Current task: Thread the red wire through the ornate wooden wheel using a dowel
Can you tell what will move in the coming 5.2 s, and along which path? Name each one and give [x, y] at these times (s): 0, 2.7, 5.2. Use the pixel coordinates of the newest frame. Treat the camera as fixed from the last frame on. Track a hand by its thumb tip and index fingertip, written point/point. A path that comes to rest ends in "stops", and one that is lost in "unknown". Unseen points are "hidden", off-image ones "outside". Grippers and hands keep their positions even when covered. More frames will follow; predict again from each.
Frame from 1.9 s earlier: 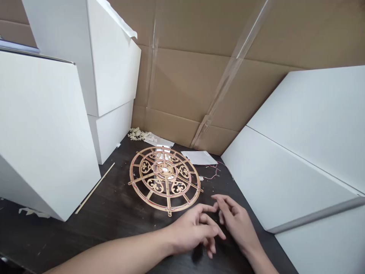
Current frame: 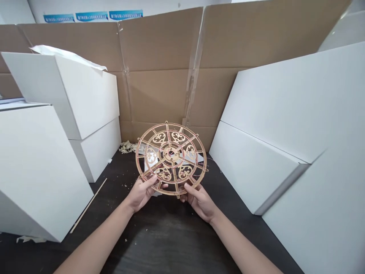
ornate golden openwork wheel: [172, 155] [180, 172] [157, 162]
thin wooden dowel: [89, 205] [89, 205] [109, 196]
left hand: [161, 175]/[163, 172] [160, 181]/[162, 165] [146, 173]/[148, 163]
right hand: [183, 184]/[180, 180] [186, 187]/[180, 179] [79, 226]/[83, 228]

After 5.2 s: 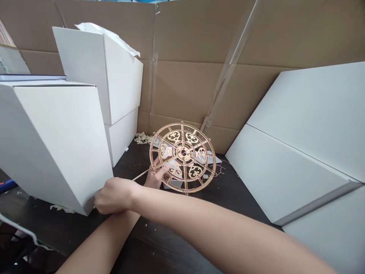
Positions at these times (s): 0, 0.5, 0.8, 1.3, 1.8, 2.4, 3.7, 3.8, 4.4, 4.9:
ornate golden openwork wheel: [183, 155] [183, 151] [185, 152] [188, 156] [192, 160] [191, 158] stops
thin wooden dowel: [132, 180] [156, 168] [173, 159] [210, 141] [201, 137] [265, 144] [266, 152] [265, 140] [246, 134] [233, 134]

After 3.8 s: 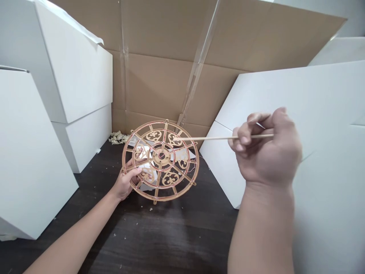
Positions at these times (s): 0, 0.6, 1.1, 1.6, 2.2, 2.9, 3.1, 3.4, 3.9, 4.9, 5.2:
thin wooden dowel: [221, 138] [207, 132] [197, 132] [208, 146] [195, 142] [196, 130] [210, 127] [242, 123] [202, 142] [202, 139] [194, 136]
right hand: [271, 102]/[251, 126] [232, 109]/[219, 128] [225, 109]/[213, 127] [237, 108]/[216, 132] [204, 114]/[191, 135] [227, 106]/[206, 129] [253, 102]/[222, 132] [312, 123]/[247, 147] [214, 116]/[197, 142] [225, 109]/[209, 135] [231, 110]/[208, 135]

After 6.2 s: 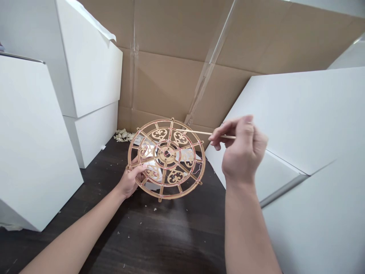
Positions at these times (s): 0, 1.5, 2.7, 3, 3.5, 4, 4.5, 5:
thin wooden dowel: [210, 134] [216, 146] [212, 156] [205, 155] [199, 176] [220, 184] [182, 170] [241, 264]
right hand: [246, 109]/[219, 133] [256, 104]/[232, 131] [217, 123]/[203, 148] [218, 121]/[202, 144] [218, 132]/[198, 164] [240, 152]/[218, 178] [185, 158]/[179, 177] [340, 211]/[287, 249]

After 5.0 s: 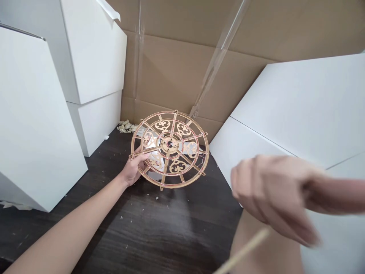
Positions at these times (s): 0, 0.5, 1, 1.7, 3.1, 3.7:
thin wooden dowel: [246, 249] [275, 196] [242, 147] [221, 149] [276, 176] [216, 156]
right hand: outside/[298, 238] outside/[345, 170] [262, 103]/[234, 137] [251, 107]/[238, 132] [344, 112]/[265, 156] [219, 120]/[207, 145]

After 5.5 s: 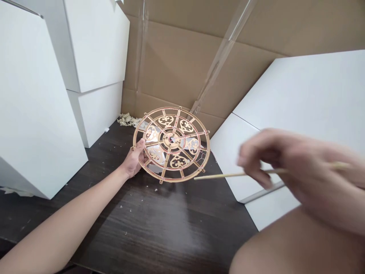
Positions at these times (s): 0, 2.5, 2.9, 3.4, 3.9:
ornate golden openwork wheel: [172, 141] [157, 124] [159, 124] [156, 124] [161, 131]
thin wooden dowel: [268, 172] hidden [211, 136] [266, 110] [284, 119]
left hand: [146, 138]/[153, 140] [128, 132]/[137, 129] [128, 132]/[139, 128] [126, 132]/[135, 129] [137, 134]/[144, 134]

